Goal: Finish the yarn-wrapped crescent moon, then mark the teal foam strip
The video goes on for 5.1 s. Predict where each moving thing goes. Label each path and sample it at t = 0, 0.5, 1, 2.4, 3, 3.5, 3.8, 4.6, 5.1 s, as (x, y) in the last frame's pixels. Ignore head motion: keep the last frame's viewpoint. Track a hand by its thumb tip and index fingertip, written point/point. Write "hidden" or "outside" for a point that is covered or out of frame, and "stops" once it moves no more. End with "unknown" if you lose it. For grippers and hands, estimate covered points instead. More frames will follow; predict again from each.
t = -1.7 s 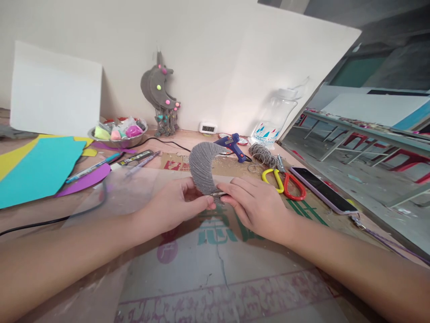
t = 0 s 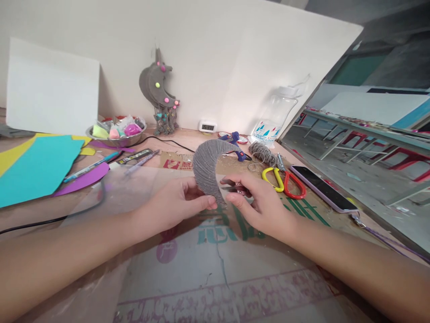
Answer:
grey yarn-wrapped crescent moon: (206, 165) (206, 178) (192, 153) (193, 154) (164, 156) stops
small pink thread snips: (232, 188) (232, 191) (237, 164) (239, 161) stops
left hand: (218, 201)/(221, 200) (216, 192)/(218, 198) (201, 180)/(196, 193) (204, 193)/(207, 175) (196, 186)/(197, 180) (203, 202)/(209, 183) (262, 316)/(261, 299) (214, 194)/(217, 175) (248, 266)/(248, 217)
right hand: (226, 194)/(222, 183) (219, 194)/(220, 205) (236, 168)/(232, 158) (244, 182)/(229, 173) (216, 207)/(201, 186) (225, 188)/(215, 173) (227, 180)/(219, 169) outside/(286, 282) (238, 194)/(230, 176)

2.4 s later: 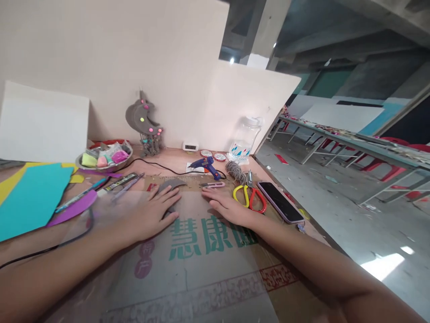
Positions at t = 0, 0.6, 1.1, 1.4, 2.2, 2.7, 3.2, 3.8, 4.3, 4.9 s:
grey yarn-wrapped crescent moon: (168, 184) (142, 191) (142, 191) (142, 191) (142, 191) (142, 191) (167, 217) (162, 228) stops
teal foam strip: (32, 197) (32, 197) (32, 197) (32, 197) (32, 197) (32, 197) (32, 197) (32, 197) (46, 169) (29, 153)
left hand: (178, 215)/(183, 197) (171, 211)/(173, 203) (175, 224)/(184, 205) (196, 307)/(203, 297) (187, 215)/(192, 196) (202, 274)/(211, 233) (168, 264)/(183, 246) (85, 171)/(83, 168) (52, 174)/(47, 169) (23, 168)/(18, 161)
right hand: (210, 204)/(202, 194) (183, 229)/(176, 209) (196, 209)/(190, 195) (200, 201)/(195, 190) (253, 317)/(220, 283) (206, 213)/(202, 197) (206, 207)/(204, 193) stops

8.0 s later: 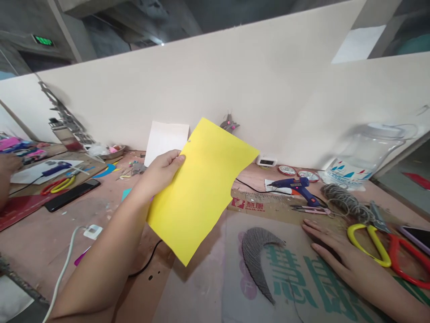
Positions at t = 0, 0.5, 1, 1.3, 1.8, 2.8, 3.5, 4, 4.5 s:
yellow foam sheet: (200, 188) (230, 195) (291, 273) (286, 281) (280, 286) (299, 282) (306, 301) outside outside
teal foam strip: (126, 193) (126, 193) (126, 193) (126, 193) (126, 193) (126, 193) (126, 193) (134, 197) (139, 200)
left hand: (187, 156)/(187, 165) (210, 168)/(211, 164) (264, 219)/(261, 219) (252, 221)/(245, 229) (240, 232)/(238, 236) (298, 167)/(294, 166) (258, 162)/(255, 161) unknown
right hand: (312, 245)/(302, 225) (315, 244)/(306, 226) (326, 258)/(298, 249) (313, 266)/(292, 266) (302, 269)/(294, 279) (355, 290)/(317, 279) (342, 288)/(310, 276) (339, 288)/(309, 273) (334, 283)/(304, 268)

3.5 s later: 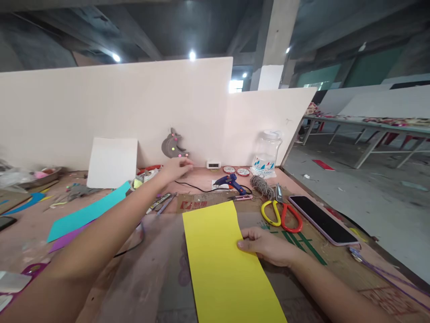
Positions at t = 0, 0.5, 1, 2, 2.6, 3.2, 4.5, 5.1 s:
grey yarn-wrapped crescent moon: (191, 243) (191, 243) (191, 243) (191, 243) (196, 238) (199, 234) hidden hidden
yellow foam sheet: (225, 267) (237, 285) (234, 280) (240, 247) (185, 248) (159, 256) (181, 255) (181, 255)
teal foam strip: (87, 215) (84, 212) (80, 209) (108, 234) (83, 252) (83, 252) hidden (101, 217)
right hand: (238, 246)/(226, 246) (237, 247)/(226, 244) (235, 245)/(224, 242) (237, 233)/(229, 228) (212, 232)/(205, 235) (204, 243)/(199, 218) (186, 193)/(187, 187) (156, 175)/(153, 181)

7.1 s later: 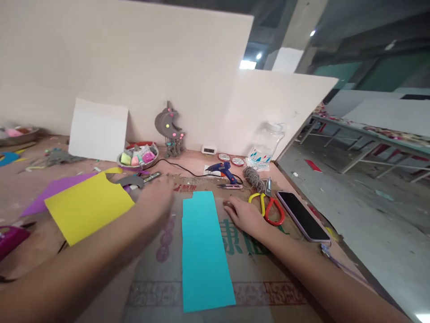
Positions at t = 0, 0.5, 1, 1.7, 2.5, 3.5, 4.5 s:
lilac pen: hidden (160, 173) (210, 222) (234, 200) (221, 207) (220, 216) (221, 215)
right hand: (227, 206)/(225, 203) (212, 228)/(210, 210) (203, 213)/(202, 210) (218, 191)/(216, 198) (240, 178)/(234, 196) (234, 185)/(240, 203) (234, 187)/(239, 204)

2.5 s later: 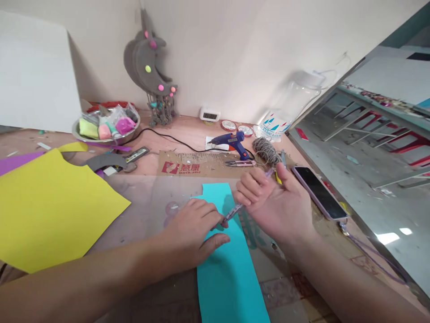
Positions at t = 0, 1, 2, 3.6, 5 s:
lilac pen: (246, 199) (244, 212) (244, 209) (251, 188) (236, 184)
left hand: (229, 234)/(224, 231) (229, 231)/(227, 234) (229, 232)/(226, 235) (189, 220)/(196, 210) (209, 244)/(211, 225)
right hand: (279, 159)/(270, 187) (268, 169)/(273, 194) (266, 172)/(270, 194) (237, 182)/(227, 181) (210, 180)/(218, 187)

